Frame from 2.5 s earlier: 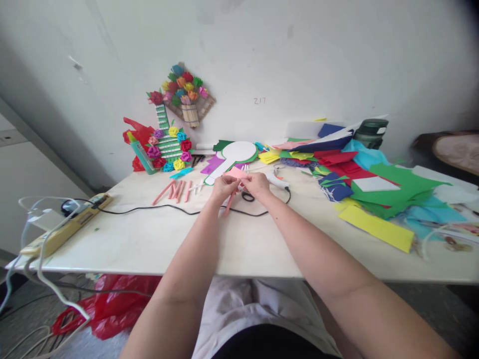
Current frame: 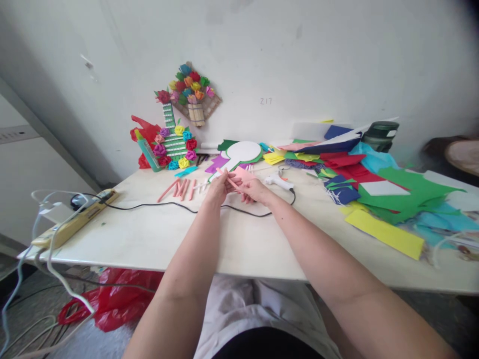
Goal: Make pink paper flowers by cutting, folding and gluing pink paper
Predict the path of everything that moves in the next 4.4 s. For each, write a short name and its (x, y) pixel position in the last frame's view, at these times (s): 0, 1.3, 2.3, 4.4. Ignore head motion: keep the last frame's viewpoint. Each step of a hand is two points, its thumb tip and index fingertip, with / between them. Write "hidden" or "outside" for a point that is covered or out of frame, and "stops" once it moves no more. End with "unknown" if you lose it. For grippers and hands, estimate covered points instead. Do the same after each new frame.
rolled pink paper tube: (234, 185) (212, 172) (212, 181) hidden
black-handled scissors: (250, 193) (250, 193) (250, 193) (244, 184)
left hand: (227, 169)/(234, 175) (215, 172)/(215, 176) (214, 182)/(214, 178) (240, 182)/(235, 167)
right hand: (233, 188)/(239, 196) (246, 179)/(245, 180) (248, 184)/(247, 182) (248, 190)/(236, 177)

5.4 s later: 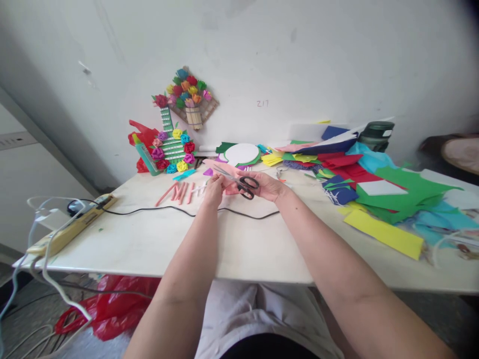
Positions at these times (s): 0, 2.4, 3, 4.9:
pink paper sheet: (228, 173) (238, 177) (229, 178) (239, 193)
black-handled scissors: (241, 183) hidden (258, 196) (258, 196)
left hand: (226, 177)/(225, 177) (223, 178)/(224, 177) (209, 175)/(207, 178) unknown

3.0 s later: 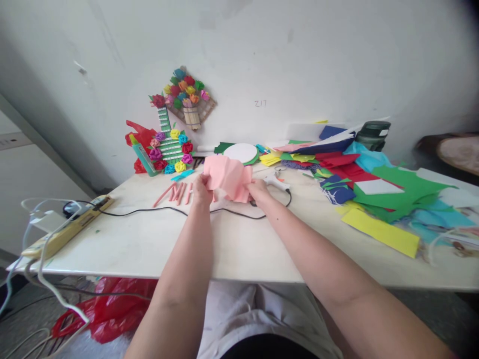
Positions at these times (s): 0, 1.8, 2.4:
pink paper sheet: (228, 178) (237, 194) (235, 195)
right hand: (243, 187)/(242, 185) (244, 177)/(243, 177) (245, 184)/(245, 176)

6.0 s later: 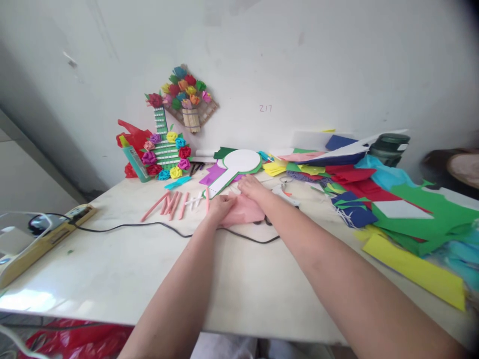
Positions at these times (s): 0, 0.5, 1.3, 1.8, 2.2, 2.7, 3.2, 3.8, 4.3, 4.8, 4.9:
thin white paper stick: hidden (239, 168) (246, 190) (243, 194) (243, 195) (244, 194) (242, 191) stops
left hand: (236, 199)/(231, 207) (236, 195)/(232, 202) (243, 199)/(244, 198) (241, 202)/(242, 201) (241, 203)/(243, 201) (233, 193)/(232, 195) (229, 192)/(228, 191) stops
right hand: (243, 189)/(239, 188) (238, 168)/(237, 167) (250, 191)/(248, 190) (245, 195)/(243, 196) (245, 197)/(243, 196) (257, 179)/(254, 182) (254, 191)/(254, 192) (254, 192)/(256, 192) (252, 193)/(254, 192) stops

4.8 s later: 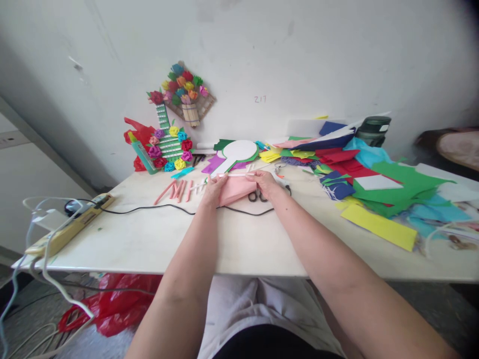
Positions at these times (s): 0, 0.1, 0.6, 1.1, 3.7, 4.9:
white hot glue gun: (279, 181) (279, 181) (279, 181) (279, 181) (265, 161) (266, 160)
right hand: (245, 176)/(248, 176) (245, 177)/(248, 176) (246, 176)/(248, 175) (246, 176)/(247, 174) (254, 173)/(257, 167) (256, 172)/(258, 166)

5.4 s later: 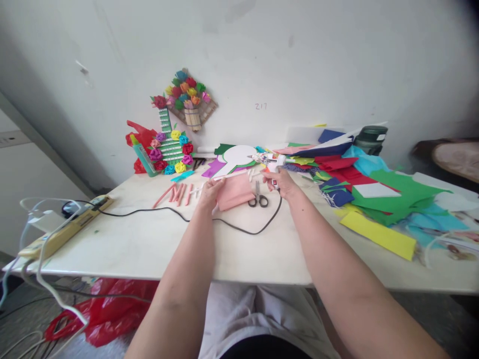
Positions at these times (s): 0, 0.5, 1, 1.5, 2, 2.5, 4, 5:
white hot glue gun: (272, 164) (264, 169) (261, 171) (263, 170) (262, 170) (265, 170) (266, 170) (257, 172)
right hand: (263, 174)/(264, 174) (256, 174)/(259, 184) (253, 175)/(260, 185) (255, 175)/(262, 185) (255, 175)/(263, 185) (256, 175)/(265, 184) (259, 174)/(266, 182) (249, 178)/(258, 185)

